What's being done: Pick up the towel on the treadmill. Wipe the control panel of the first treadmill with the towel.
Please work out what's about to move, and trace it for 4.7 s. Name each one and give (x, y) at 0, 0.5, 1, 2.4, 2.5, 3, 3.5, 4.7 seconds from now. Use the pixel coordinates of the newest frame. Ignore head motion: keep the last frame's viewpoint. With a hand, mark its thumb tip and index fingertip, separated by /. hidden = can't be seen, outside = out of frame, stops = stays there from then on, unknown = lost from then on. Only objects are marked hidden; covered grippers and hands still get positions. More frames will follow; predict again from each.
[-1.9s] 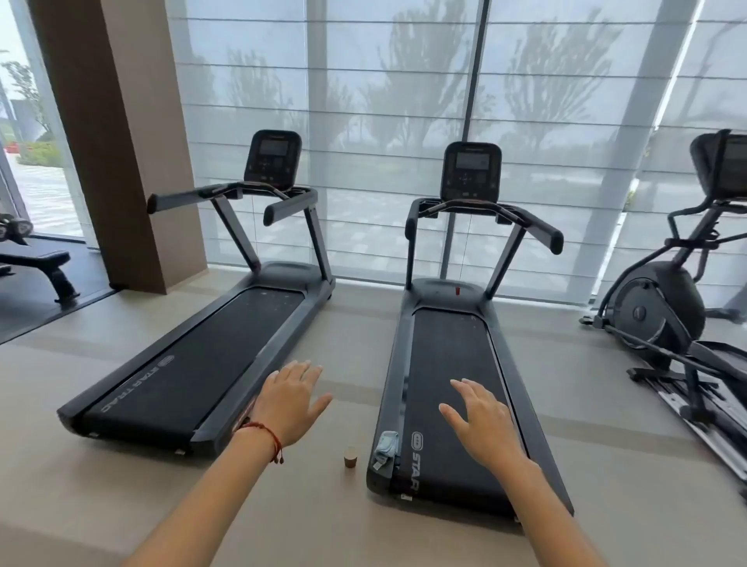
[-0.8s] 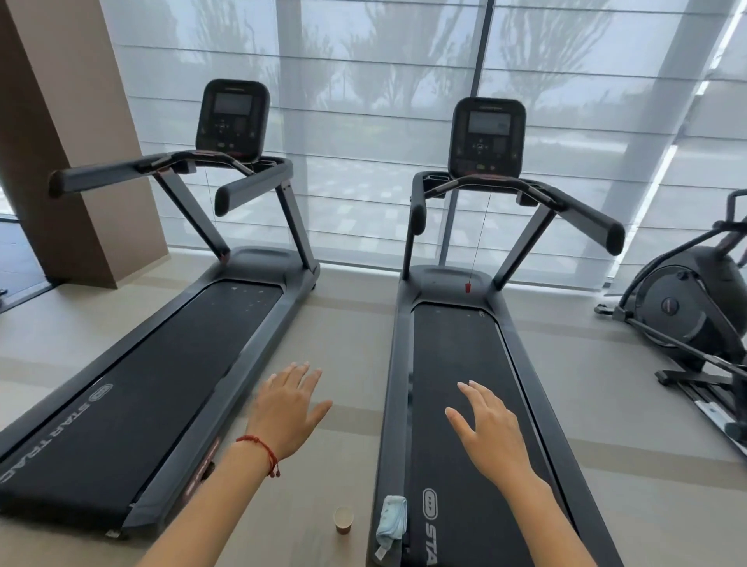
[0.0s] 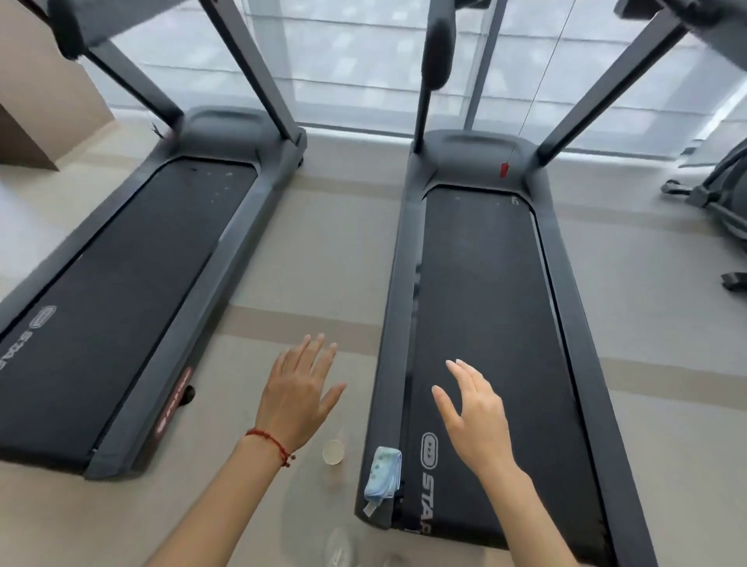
folded light blue towel with colorful dots: (384, 474) (384, 474) (383, 476) (393, 405) (384, 400) (201, 435) outside outside
left hand: (342, 367)/(326, 357) (348, 418)/(343, 402) (348, 453)/(343, 441) (331, 386)/(321, 373) (316, 383)/(304, 370) (47, 519)/(61, 495) outside outside
right hand: (436, 386)/(448, 358) (400, 440)/(408, 426) (382, 460)/(403, 454) (385, 391)/(392, 386) (374, 385)/(381, 380) (166, 426)/(183, 414) outside outside

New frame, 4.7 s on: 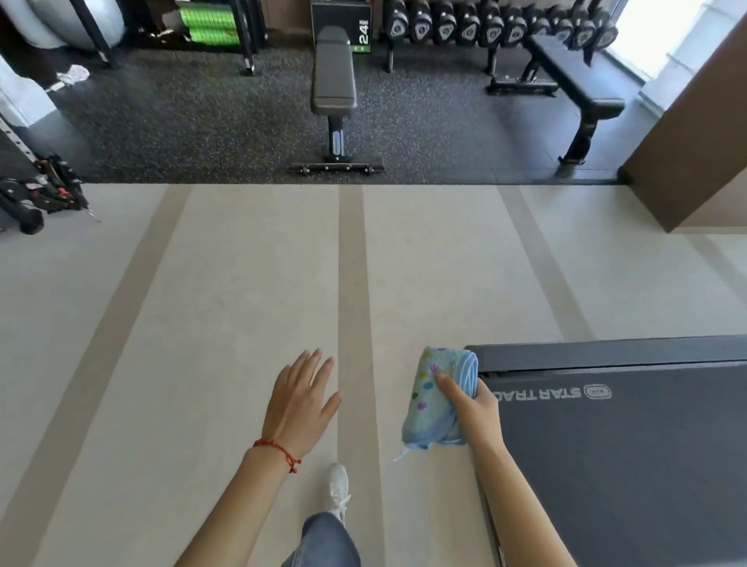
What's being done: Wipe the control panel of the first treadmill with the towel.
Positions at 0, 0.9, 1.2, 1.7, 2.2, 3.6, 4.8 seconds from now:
folded light blue towel with colorful dots: (440, 396) (477, 170) (502, 150) (568, 147) (676, 161) outside outside
left hand: (338, 377)/(325, 374) (419, 153)/(406, 167) (458, 130)/(447, 144) (541, 113)/(532, 129) (648, 124)/(633, 140) outside outside
right hand: (435, 373)/(440, 372) (476, 158)/(480, 159) (505, 140)/(509, 140) (576, 139)/(577, 144) (688, 150)/(687, 161) outside outside

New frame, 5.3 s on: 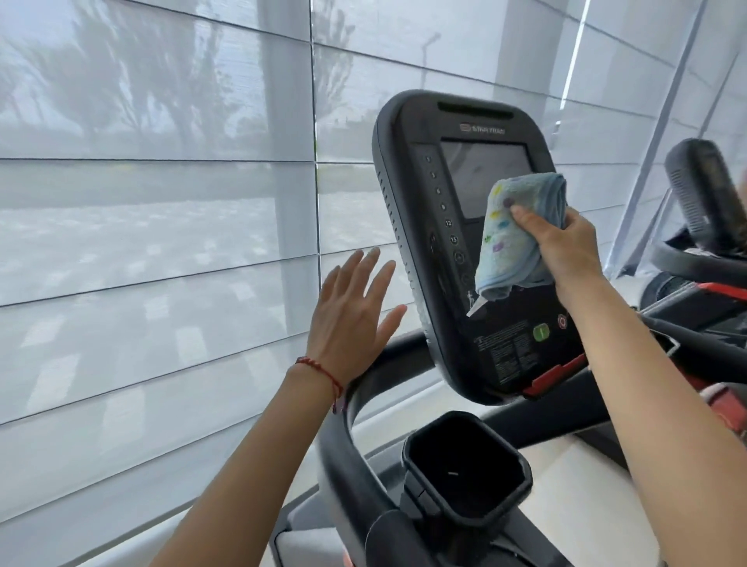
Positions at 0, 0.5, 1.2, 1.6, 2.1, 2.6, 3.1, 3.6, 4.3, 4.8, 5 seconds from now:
folded light blue towel with colorful dots: (521, 233) (503, 192) (471, 179) (514, 166) (485, 173) (538, 171) (499, 180) (484, 179) (429, 143) (477, 265) (481, 272)
left hand: (398, 300)/(385, 267) (430, 226)/(416, 196) (431, 222)/(414, 190) (432, 220)/(416, 183) (432, 217)/(417, 181) (432, 219)/(417, 186) (436, 215)/(418, 183) (420, 195)/(409, 162) (399, 140)/(396, 109) (420, 171)/(424, 148) (423, 171)/(426, 155)
right hand: (514, 204)/(524, 207) (495, 167)/(509, 173) (459, 157)/(478, 164) (506, 145)/(520, 152) (474, 158)/(486, 165) (534, 153)/(546, 161) (490, 159)/(499, 171) (475, 153)/(481, 159) (418, 121)/(432, 133) (466, 242)/(478, 245) (475, 240)/(487, 253)

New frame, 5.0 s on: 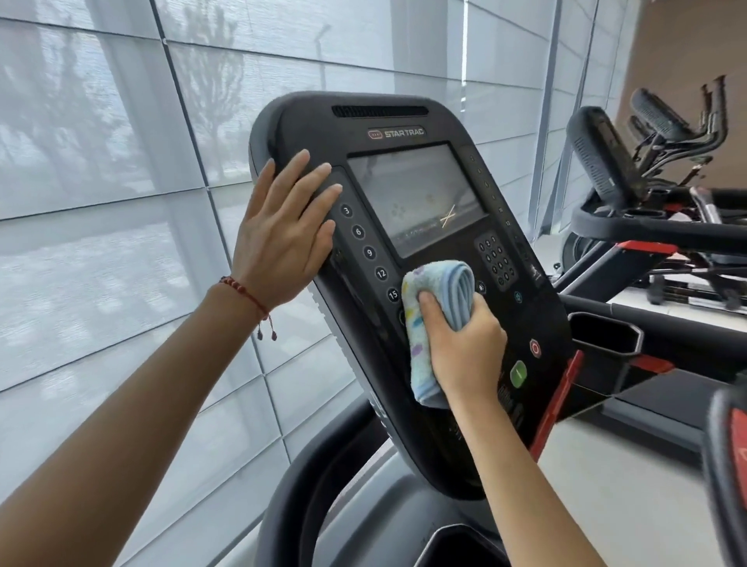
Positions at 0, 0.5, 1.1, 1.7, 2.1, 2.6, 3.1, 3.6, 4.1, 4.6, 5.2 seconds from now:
folded light blue towel with colorful dots: (437, 330) (444, 354) (479, 251) (504, 242) (483, 273) (488, 289) (479, 332) (543, 303) (547, 333) (520, 239) (485, 168)
left hand: (330, 209)/(330, 182) (361, 236)/(351, 207) (373, 269)/(372, 241) (376, 268)/(371, 242) (374, 268)/(370, 244) (408, 300)/(400, 272) (411, 313)/(408, 295) (408, 314)/(406, 294) (408, 312)/(406, 295) (369, 242)/(367, 227) (366, 243)/(368, 229)
right hand: (419, 289)/(438, 300) (422, 321)/(443, 325) (466, 229)/(477, 238) (495, 219)/(503, 234) (471, 255)/(482, 262) (479, 269)/(490, 279) (467, 312)/(478, 315) (538, 279)/(547, 288) (545, 303)/(551, 315) (522, 212)/(532, 230) (480, 143)/(489, 161)

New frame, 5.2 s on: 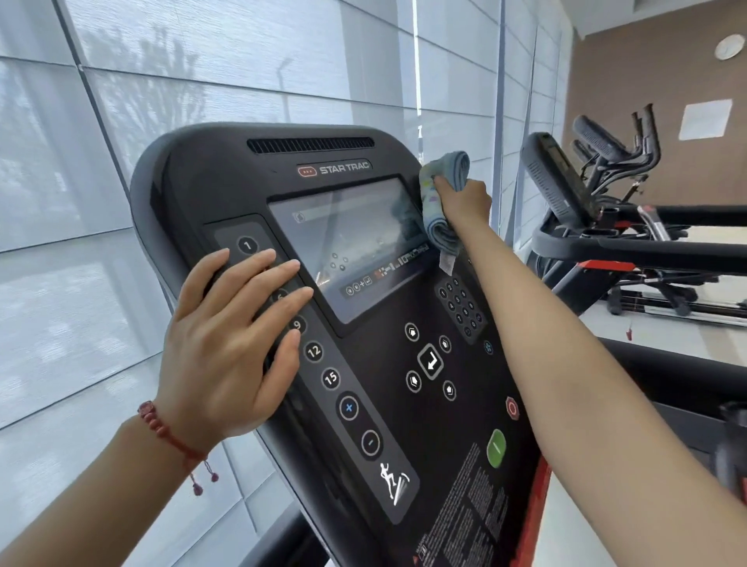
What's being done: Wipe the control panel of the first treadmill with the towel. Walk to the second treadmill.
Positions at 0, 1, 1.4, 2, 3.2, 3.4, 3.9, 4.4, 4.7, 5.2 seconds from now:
folded light blue towel with colorful dots: (442, 200) (494, 391) (471, 450) outside hidden hidden hidden hidden hidden hidden
left hand: (293, 312)/(300, 287) (305, 339)/(292, 294) (298, 481)/(271, 408) unknown
right hand: (435, 174)/(446, 192) (482, 355)/(485, 367) (449, 407)/(457, 404) outside unknown

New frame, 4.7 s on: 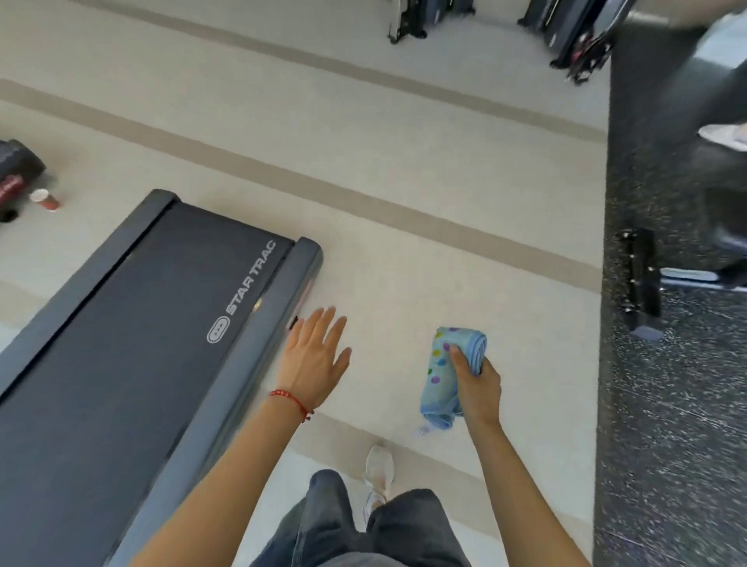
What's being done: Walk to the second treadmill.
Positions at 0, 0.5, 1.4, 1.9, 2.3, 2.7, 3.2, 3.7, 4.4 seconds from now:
folded light blue towel with colorful dots: (452, 375) (479, 260) (464, 75) (399, 17) outside outside outside outside outside
left hand: (348, 347)/(337, 328) (397, 226)/(387, 220) (400, 70)/(391, 78) (345, 19)/(336, 29) outside/(261, 12) outside/(211, 5) outside outside outside
right hand: (451, 346)/(454, 353) (481, 237)/(481, 248) (463, 59)/(463, 68) (393, 4)/(394, 10) outside outside outside outside outside

